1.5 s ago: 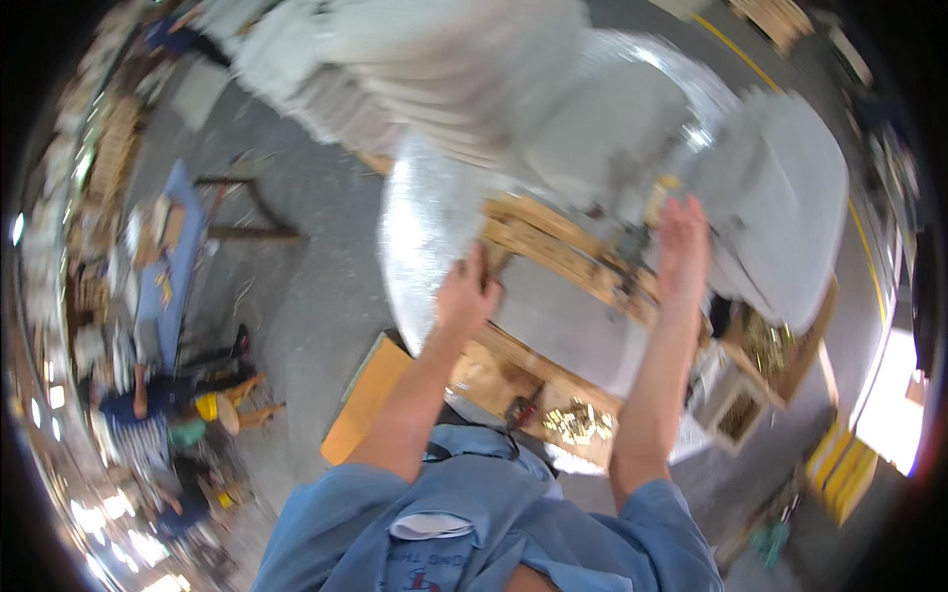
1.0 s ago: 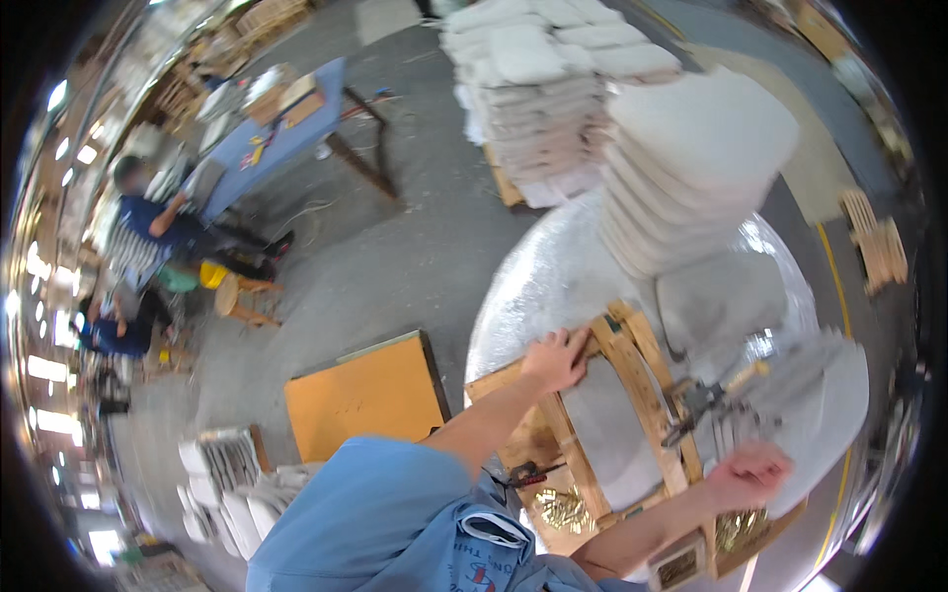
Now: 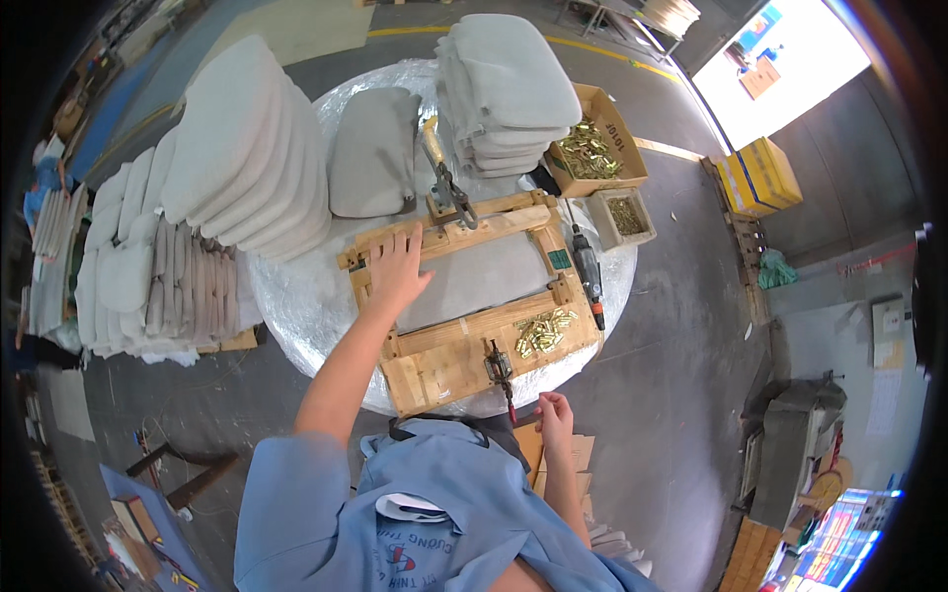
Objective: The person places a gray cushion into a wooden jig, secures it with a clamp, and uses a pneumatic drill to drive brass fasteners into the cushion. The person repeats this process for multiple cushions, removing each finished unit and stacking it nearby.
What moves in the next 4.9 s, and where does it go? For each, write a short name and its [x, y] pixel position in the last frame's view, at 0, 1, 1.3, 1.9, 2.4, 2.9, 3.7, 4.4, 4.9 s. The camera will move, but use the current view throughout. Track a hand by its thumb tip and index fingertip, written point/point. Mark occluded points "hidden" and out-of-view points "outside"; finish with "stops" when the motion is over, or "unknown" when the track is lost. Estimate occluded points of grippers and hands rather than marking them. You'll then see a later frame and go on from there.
gray cushion: [474, 278] [461, 265] [459, 270] [467, 272] [459, 264] [468, 268] [509, 311] [640, 62] [513, 50]
wooden template bar: [452, 237] [337, 337] [315, 336] [317, 320] [315, 321] [322, 325] stops
left hand: [423, 272]/[410, 230] [351, 399]/[326, 389] [344, 391]/[321, 389] [350, 382]/[315, 367] [344, 367]/[305, 343] [389, 322]/[397, 276] [417, 387]/[412, 348] [521, 238]/[518, 197] [426, 334]/[432, 330]
right hand: [540, 395]/[539, 393] [468, 326]/[470, 313] [467, 336]/[474, 314] [474, 285]/[474, 297] [470, 278]/[474, 281] [489, 333]/[485, 326] [544, 378]/[506, 366] [656, 185]/[633, 157] [558, 97]/[551, 110]

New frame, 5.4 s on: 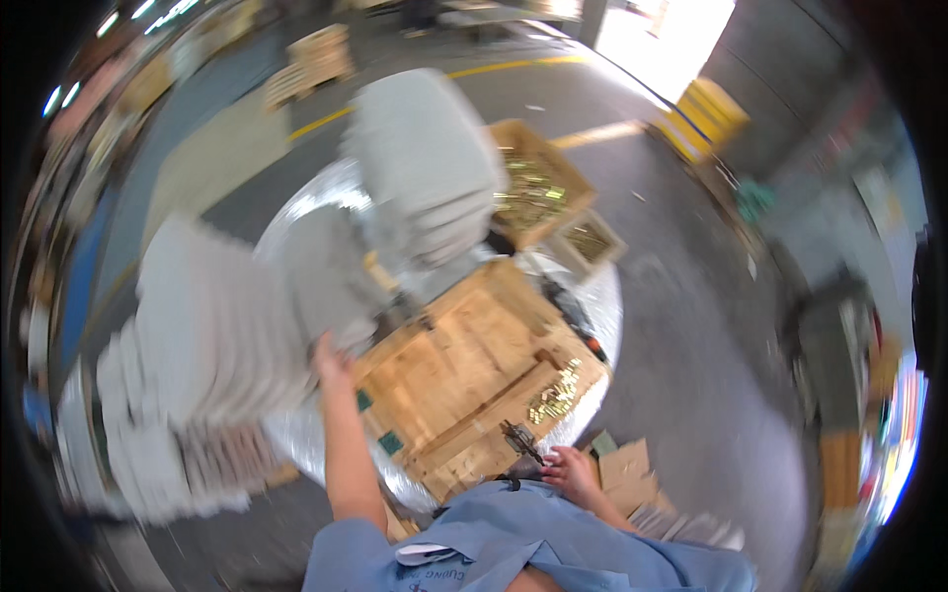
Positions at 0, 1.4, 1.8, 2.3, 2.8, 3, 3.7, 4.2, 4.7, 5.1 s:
gray cushion: [332, 277] [437, 292] [570, 408] [439, 481] [475, 417] [528, 396] [466, 357] [456, 362] [450, 369] [446, 383]
left hand: [319, 339]/[321, 335] [383, 455]/[391, 421] [468, 463]/[435, 424] [400, 503]/[397, 491] [409, 454]/[400, 439] [412, 437]/[404, 426] [407, 456]/[400, 452] [517, 335]/[491, 319] [498, 301]/[479, 291] [500, 302]/[481, 293]
right hand: [558, 444]/[551, 445] [569, 368]/[542, 358] [539, 395]/[503, 370] [535, 458]/[545, 421] [586, 400]/[566, 392] [610, 395]/[598, 389] [528, 350]/[523, 351] [521, 290]/[532, 294] stops

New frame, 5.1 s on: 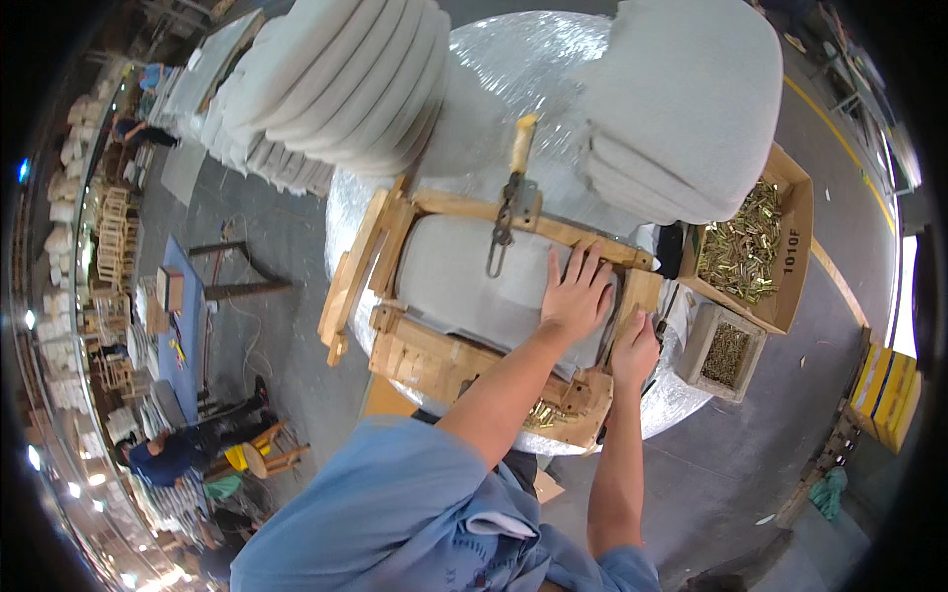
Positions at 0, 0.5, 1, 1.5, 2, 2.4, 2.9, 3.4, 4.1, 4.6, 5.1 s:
red-handled toggle clamp: [476, 398] [476, 398] [476, 398] [476, 398] [476, 398] [487, 399] [477, 389] [483, 372] [473, 391] stops
left hand: [609, 291]/[606, 263] [562, 321]/[568, 311] [461, 314]/[466, 288] [470, 228]/[467, 193] [473, 220]/[472, 188] [474, 220]/[473, 189] [475, 218]/[473, 187] [469, 221]/[468, 190] [461, 230]/[459, 197] [483, 205]/[471, 192] [481, 205]/[472, 197]
right hand: [641, 311]/[636, 313] [607, 310]/[637, 302] [599, 317]/[641, 304] [599, 324]/[639, 308] [589, 322]/[631, 308] [477, 433]/[488, 435] [473, 405]/[489, 413] [483, 362]/[491, 358] [563, 269]/[595, 232] [592, 224]/[602, 228] [598, 227]/[613, 225]

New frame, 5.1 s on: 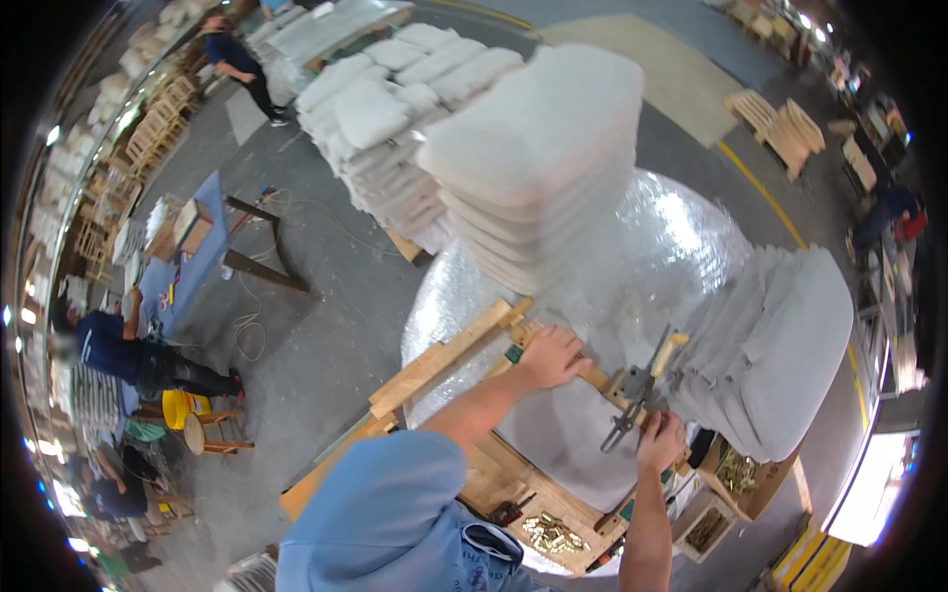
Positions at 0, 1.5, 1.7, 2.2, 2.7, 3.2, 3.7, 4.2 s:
wooden template bar: [441, 357] [441, 357] [441, 357] [441, 357] [459, 344] [481, 390] [584, 418] [597, 409]
left hand: [587, 366]/[576, 350] [574, 402]/[581, 361] [572, 407]/[579, 361] [521, 394]/[526, 361] [428, 388]/[415, 361] [417, 408]/[409, 378] [580, 425]/[600, 409] [593, 421]/[613, 404]
right hand: [659, 417]/[668, 417] [701, 322]/[698, 323] [688, 333]/[685, 347] [699, 330]/[699, 347] [695, 326]/[698, 343] [684, 325]/[685, 339] stops

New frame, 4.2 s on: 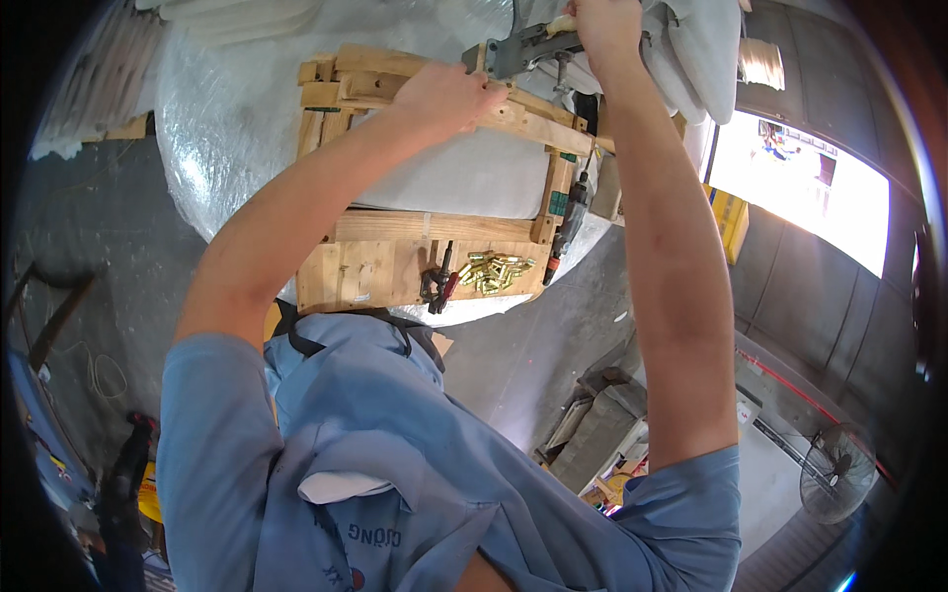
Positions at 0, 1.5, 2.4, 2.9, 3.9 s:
wooden template bar: [462, 108] [464, 105] [441, 102] [438, 101] [470, 104]
yellow-handled toggle clamp: [529, 47] [534, 48] [528, 57] [527, 61] [529, 68]
left hand: [465, 125]/[480, 93] [471, 127]/[471, 91] [470, 127]/[469, 103] [469, 134]/[467, 108] [308, 106]/[290, 123]
right hand: outside outside outside outside [562, 167]/[568, 169]

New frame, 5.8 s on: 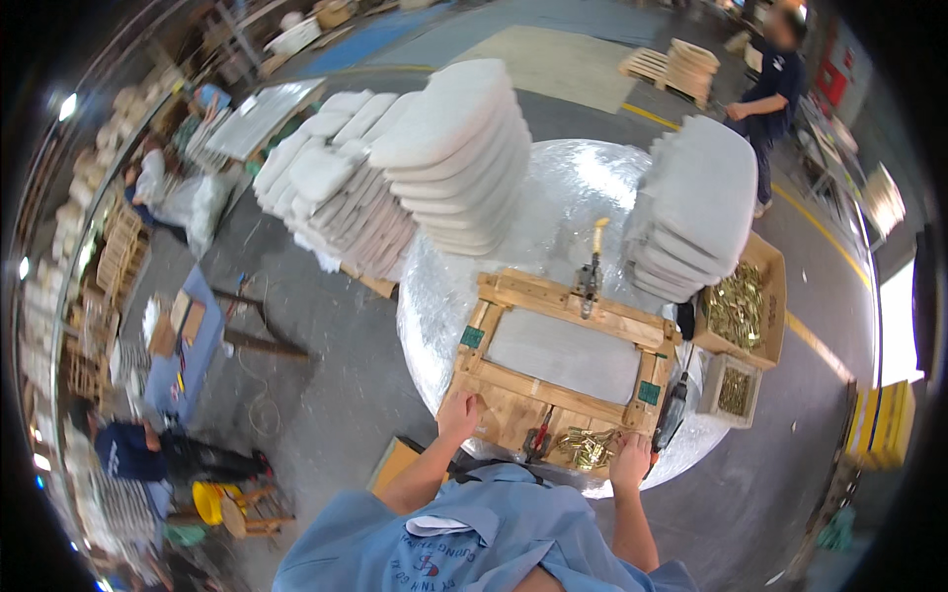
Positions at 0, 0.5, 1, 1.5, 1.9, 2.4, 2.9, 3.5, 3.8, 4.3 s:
brass bracket: hidden hidden [522, 434] [527, 422] [488, 314] stops
brass bracket: hidden [603, 446] [536, 444] [537, 438] [554, 435] [595, 410] [632, 357] [641, 361] [641, 361] [648, 352]
left hand: [472, 401]/[469, 399] [461, 405]/[459, 402] [528, 437]/[528, 446] [523, 411]/[523, 418] [491, 318]/[486, 321] [491, 329]/[479, 333] stops
right hand: [620, 441]/[626, 438] [614, 438]/[615, 439] [538, 446]/[542, 441] [540, 442]/[542, 435] [559, 441]/[559, 436] [599, 412]/[599, 408] [634, 371]/[641, 355] [628, 371]/[635, 365] [632, 370]/[644, 365] [645, 359]/[658, 360]

